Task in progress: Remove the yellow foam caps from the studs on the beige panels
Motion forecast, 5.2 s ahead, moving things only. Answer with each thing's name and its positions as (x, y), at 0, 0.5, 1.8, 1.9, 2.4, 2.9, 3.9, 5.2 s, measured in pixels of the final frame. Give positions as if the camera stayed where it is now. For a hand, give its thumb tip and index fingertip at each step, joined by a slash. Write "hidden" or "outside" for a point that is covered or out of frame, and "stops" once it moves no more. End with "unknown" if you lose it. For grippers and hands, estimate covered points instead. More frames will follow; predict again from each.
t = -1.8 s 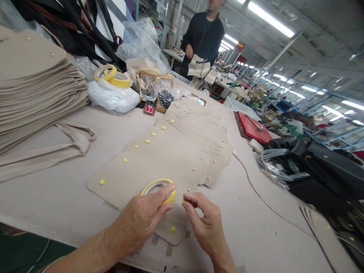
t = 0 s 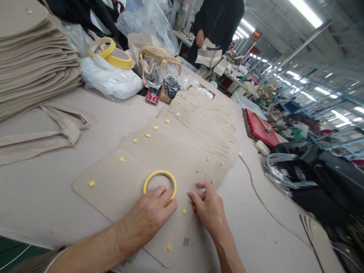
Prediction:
yellow tape roll: (160, 188) (161, 188) (168, 193) (173, 190) (169, 184) (168, 184) (168, 185) (174, 186)
left hand: (171, 209)/(171, 208) (170, 208)/(170, 208) (178, 210)/(180, 219) (183, 208)/(183, 217) (178, 200)/(178, 205) (177, 202)/(176, 205) (176, 203)/(178, 206) (185, 204)/(183, 209)
right hand: (192, 192)/(193, 190) (192, 192)/(189, 197) (189, 210)/(185, 213) (190, 206)/(188, 211) (198, 185)/(197, 190) (196, 183)/(193, 188) (189, 196)/(188, 200) (202, 193)/(199, 195)

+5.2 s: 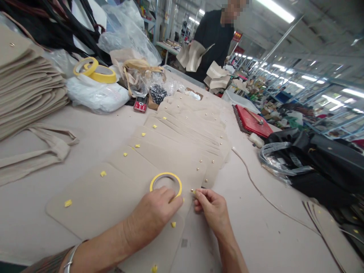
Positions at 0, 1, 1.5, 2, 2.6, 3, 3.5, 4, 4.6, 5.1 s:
yellow tape roll: (166, 188) (164, 188) (163, 184) (165, 191) (173, 190) (169, 183) (169, 183) (169, 184) (169, 184) (166, 189)
left hand: (177, 205)/(176, 210) (174, 205)/(173, 208) (171, 199)/(174, 202) (176, 208)/(183, 192) (182, 205)/(182, 213) (178, 202)/(177, 204) (176, 203)/(176, 205) (176, 203)/(176, 205) (180, 198)/(191, 183) (177, 202)/(178, 208)
right hand: (195, 191)/(193, 194) (194, 191)/(191, 194) (190, 194)/(191, 205) (185, 208)/(178, 205) (193, 195)/(191, 200) (196, 185)/(193, 189) (195, 185)/(194, 183) (194, 185)/(191, 187) (192, 197)/(186, 189) (189, 206)/(182, 207)

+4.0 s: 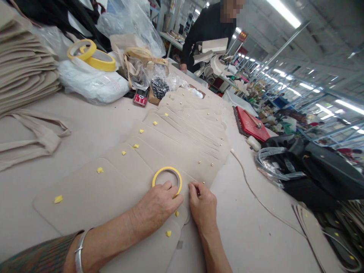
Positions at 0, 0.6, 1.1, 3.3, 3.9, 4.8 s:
yellow tape roll: (167, 183) (169, 185) (165, 189) (161, 175) (170, 189) (169, 176)
left hand: (173, 203)/(173, 205) (179, 200)/(191, 185) (176, 203)/(176, 209) (165, 189)/(173, 194) (181, 209)/(191, 194) (177, 191)/(176, 195)
right hand: (193, 185)/(189, 187) (191, 199)/(186, 190) (188, 208)/(181, 209) (188, 191)/(184, 195) (188, 206)/(180, 204) (198, 180)/(194, 184)

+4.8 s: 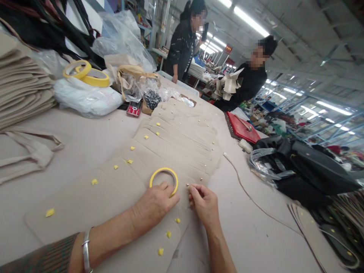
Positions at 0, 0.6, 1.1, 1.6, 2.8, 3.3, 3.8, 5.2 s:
yellow tape roll: (164, 184) (164, 183) (161, 187) (162, 178) (172, 189) (163, 185) (163, 185) (170, 196)
left hand: (171, 199)/(171, 203) (171, 202)/(170, 204) (167, 196)/(171, 199) (167, 191)/(172, 195) (181, 203)/(179, 209) (171, 202)/(169, 206) (169, 201)/(168, 206) (180, 213)/(182, 215)
right hand: (191, 185)/(189, 190) (190, 184)/(192, 182) (186, 182)/(182, 186) (183, 196)/(179, 200) (197, 199)/(195, 204) (193, 208)/(190, 213) (197, 212)/(195, 216) (189, 215)/(182, 218)

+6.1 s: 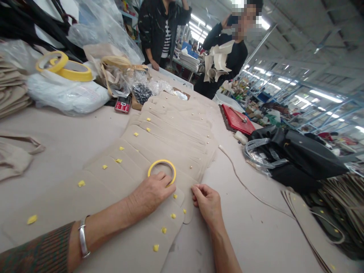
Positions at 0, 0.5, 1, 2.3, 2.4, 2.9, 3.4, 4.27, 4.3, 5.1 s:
yellow tape roll: (162, 174) (162, 173) (160, 174) (119, 217) (128, 217) (130, 214) (135, 211) (156, 172) (154, 172) (148, 174)
beige studded panel: (82, 241) (82, 241) (82, 241) (100, 233) (105, 234) (89, 253) stops
left hand: (169, 191)/(168, 192) (168, 189)/(168, 190) (167, 187)/(168, 190) (132, 237)/(145, 226) (141, 235)/(151, 226) (141, 235)/(149, 209) (145, 232)/(154, 228) (166, 185)/(167, 189) (164, 183)/(165, 187) (157, 188)/(157, 190)
right hand: (193, 185)/(191, 190) (196, 187)/(196, 189) (191, 187)/(188, 190) (159, 183)/(151, 178) (158, 184)/(150, 180) (164, 225)/(157, 216) (161, 230)/(153, 236) (185, 175)/(184, 177) (184, 174)/(183, 176) (171, 191)/(173, 197)

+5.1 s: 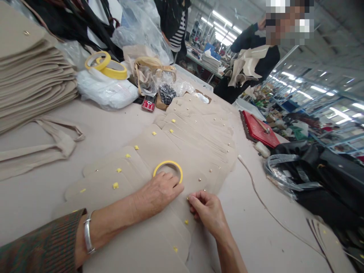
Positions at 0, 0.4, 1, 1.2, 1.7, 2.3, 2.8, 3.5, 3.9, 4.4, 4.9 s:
yellow tape roll: (168, 174) (168, 174) (168, 173) (172, 170) (176, 180) (177, 180) (181, 180) (176, 181) (176, 180) (177, 174) (182, 183)
left hand: (175, 191)/(175, 193) (174, 191)/(175, 194) (176, 188)/(176, 193) (175, 185)/(178, 191) (185, 196)/(194, 182) (186, 196)/(186, 202) (189, 197)/(187, 204) (183, 199)/(182, 202) (181, 199)/(183, 202) (184, 190)/(187, 193) (191, 197)/(201, 184)
right hand: (189, 196)/(189, 203) (189, 197)/(186, 199) (190, 200)/(186, 202) (189, 200)/(183, 202) (194, 199)/(191, 190) (197, 199)/(193, 200) (206, 187)/(204, 190) (199, 186)/(197, 187) (199, 192)/(195, 192) (195, 195)/(192, 198) (203, 199)/(197, 192)

